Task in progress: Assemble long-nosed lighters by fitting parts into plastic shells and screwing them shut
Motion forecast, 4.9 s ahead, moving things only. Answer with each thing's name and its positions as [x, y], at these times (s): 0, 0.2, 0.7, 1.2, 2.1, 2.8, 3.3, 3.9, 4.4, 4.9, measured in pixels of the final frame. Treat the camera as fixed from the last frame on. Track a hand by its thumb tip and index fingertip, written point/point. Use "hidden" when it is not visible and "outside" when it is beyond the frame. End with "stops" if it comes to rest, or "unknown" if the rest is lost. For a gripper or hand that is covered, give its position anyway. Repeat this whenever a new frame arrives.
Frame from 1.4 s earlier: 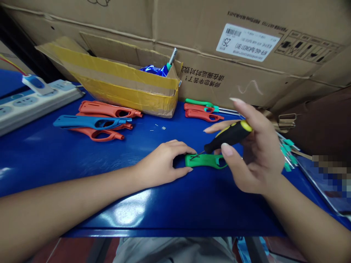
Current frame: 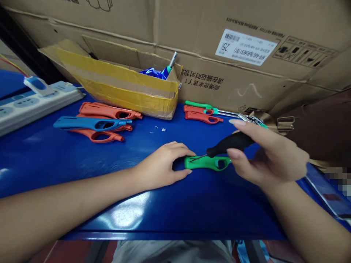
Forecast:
black and yellow screwdriver: [229, 144] [225, 138] [230, 142] [232, 145] [224, 137] [228, 143] [224, 137] [229, 147] [228, 152] [226, 142]
right hand: [220, 148]/[236, 119] [229, 148]/[235, 112] [222, 147]/[233, 118] [227, 148]/[236, 120] [223, 146]/[231, 111] [217, 152]/[228, 122] [229, 144]/[227, 109] [213, 153]/[225, 127] [222, 161]/[234, 134] [230, 149]/[228, 119]

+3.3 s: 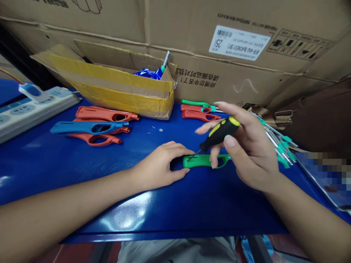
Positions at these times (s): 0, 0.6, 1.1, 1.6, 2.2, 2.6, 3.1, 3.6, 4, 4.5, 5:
black and yellow screwdriver: [218, 134] [223, 144] [221, 150] [219, 140] [220, 145] [220, 145] [219, 141] stops
right hand: [223, 141]/[218, 107] [209, 151]/[217, 125] [217, 159]/[224, 132] [224, 147]/[219, 116] [213, 154]/[213, 134] [211, 155]/[213, 131] [214, 150]/[215, 115] [223, 147]/[222, 109] [220, 146]/[220, 116] [208, 152]/[217, 125] [217, 150]/[219, 117]

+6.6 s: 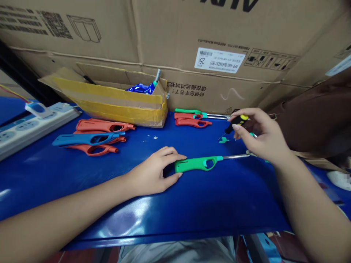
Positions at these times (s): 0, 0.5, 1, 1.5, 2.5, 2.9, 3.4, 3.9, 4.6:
black and yellow screwdriver: [234, 125] [243, 142] hidden hidden [250, 145] stops
green long-nosed lighter: [203, 164] [218, 163] [214, 162] [202, 107] [197, 112] [193, 112] stops
red slotted lighter shell half: [192, 122] [192, 122] [192, 122] [192, 122] [192, 122] [196, 125] [189, 159] [189, 161] [197, 177]
left hand: [180, 173]/[189, 158] [209, 180]/[213, 159] [210, 169]/[221, 157] [198, 112]/[205, 103] [196, 117]/[197, 110] [193, 129]/[195, 124] [183, 164]/[190, 153] [183, 168]/[189, 152] [184, 165]/[188, 153]
right hand: [234, 126]/[231, 117] [242, 145]/[234, 143] [240, 147]/[240, 145] [229, 133]/[223, 127] [201, 140]/[200, 125] [203, 142]/[201, 130] [209, 168]/[201, 160] [208, 167]/[198, 162] [209, 165]/[205, 173]

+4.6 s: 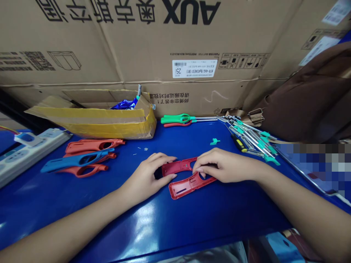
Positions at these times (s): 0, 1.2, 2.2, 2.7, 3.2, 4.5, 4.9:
red slotted lighter shell half: [191, 185] [183, 178] [182, 178] [186, 177] [190, 177] [174, 175] [175, 175]
red lighter shell half: [180, 166] [180, 162] [180, 160] [171, 159] stops
left hand: [175, 174]/[178, 161] [171, 174]/[177, 169] [171, 173]/[178, 168] [174, 185]/[183, 172] [175, 185]/[188, 170] [165, 185]/[172, 170] [169, 185]/[176, 174]
right hand: [198, 171]/[196, 180] [196, 170]/[195, 171] [194, 168]/[193, 167] [232, 128]/[233, 123] unknown

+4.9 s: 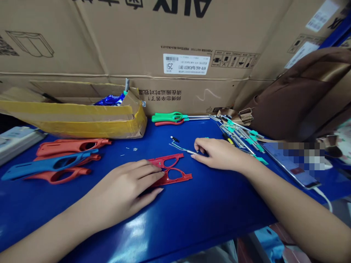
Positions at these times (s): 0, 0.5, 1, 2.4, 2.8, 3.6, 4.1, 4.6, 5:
red slotted lighter shell half: [166, 178] [166, 179] [164, 180] [168, 178] [170, 177] [169, 178] [169, 179] [169, 181] [167, 185]
metal nozzle tube with wires: [194, 153] [192, 148] [187, 165] [191, 175] [191, 173] [188, 176] [187, 178] [188, 177] [181, 183]
left hand: [160, 188]/[167, 176] [158, 184]/[167, 177] [161, 176]/[162, 166] [160, 180]/[165, 176] [160, 178]/[164, 174] [160, 179]/[165, 178] [160, 179]/[166, 177] [161, 180]/[169, 174] [168, 189]/[172, 173]
right hand: [195, 155]/[199, 154] [192, 150]/[193, 151] [189, 168]/[191, 166] [195, 175]/[197, 177] [195, 174]/[197, 174] [189, 175]/[193, 175] [187, 177]/[194, 179] [177, 176]/[173, 173] [178, 180]/[171, 180]

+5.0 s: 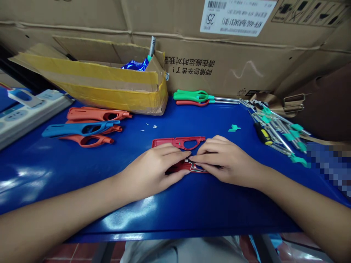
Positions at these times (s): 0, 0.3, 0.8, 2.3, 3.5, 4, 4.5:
red slotted lighter shell half: [188, 167] [187, 167] [187, 167] [191, 161] [192, 161] [193, 161] [196, 160]
metal nozzle tube with wires: [203, 168] [202, 169] [202, 169] [212, 165] [206, 166] [207, 165] [224, 162]
left hand: [189, 171]/[194, 156] [189, 172]/[194, 157] [189, 172]/[193, 157] [184, 168]/[191, 167] [184, 169]/[192, 166] [185, 171]/[190, 167] [177, 174]/[194, 167]
right hand: [199, 164]/[191, 163] [200, 164]/[191, 164] [200, 165]/[191, 165] [211, 168]/[203, 167] [212, 167]/[207, 171] [212, 166]/[207, 168] [233, 134]/[228, 124]

